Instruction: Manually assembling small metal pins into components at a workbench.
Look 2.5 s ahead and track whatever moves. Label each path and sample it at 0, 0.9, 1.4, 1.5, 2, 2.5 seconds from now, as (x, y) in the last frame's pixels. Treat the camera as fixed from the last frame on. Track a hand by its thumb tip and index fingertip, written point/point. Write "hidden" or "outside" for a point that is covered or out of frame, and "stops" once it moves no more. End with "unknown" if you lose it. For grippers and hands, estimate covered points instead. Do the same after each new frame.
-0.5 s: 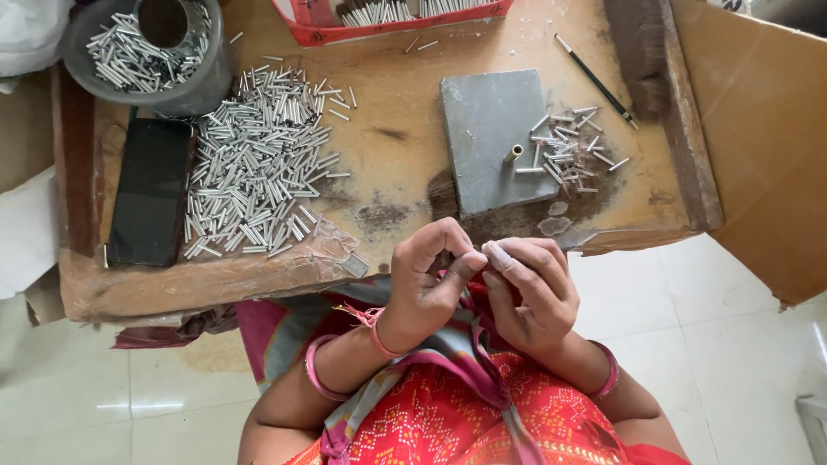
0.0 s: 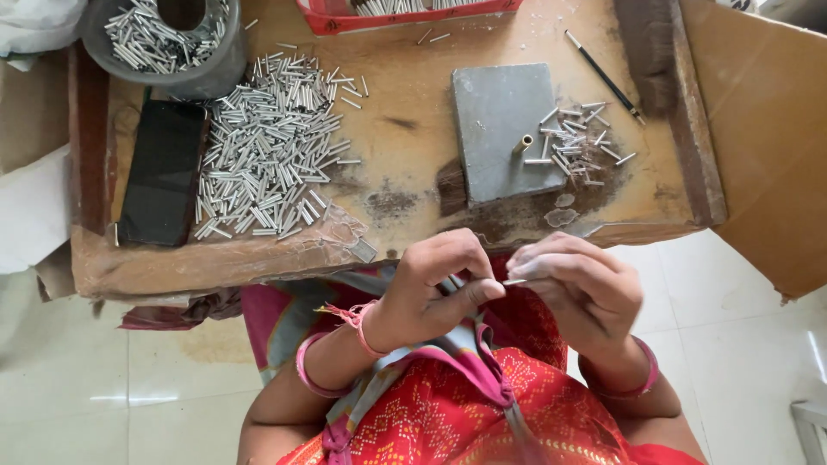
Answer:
small metal pin: (513, 282) (554, 191) (572, 149) hidden hidden hidden
left hand: (500, 291)/(480, 283) (443, 207)/(447, 155) (465, 178)/(452, 151) (459, 164)/(451, 144) (459, 156)/(461, 138) (442, 149)/(461, 138)
right hand: (529, 277)/(529, 267) (515, 224)/(511, 220) (580, 159)/(587, 148) (570, 157)/(581, 151) (542, 180)/(544, 177) (523, 186)/(529, 175)

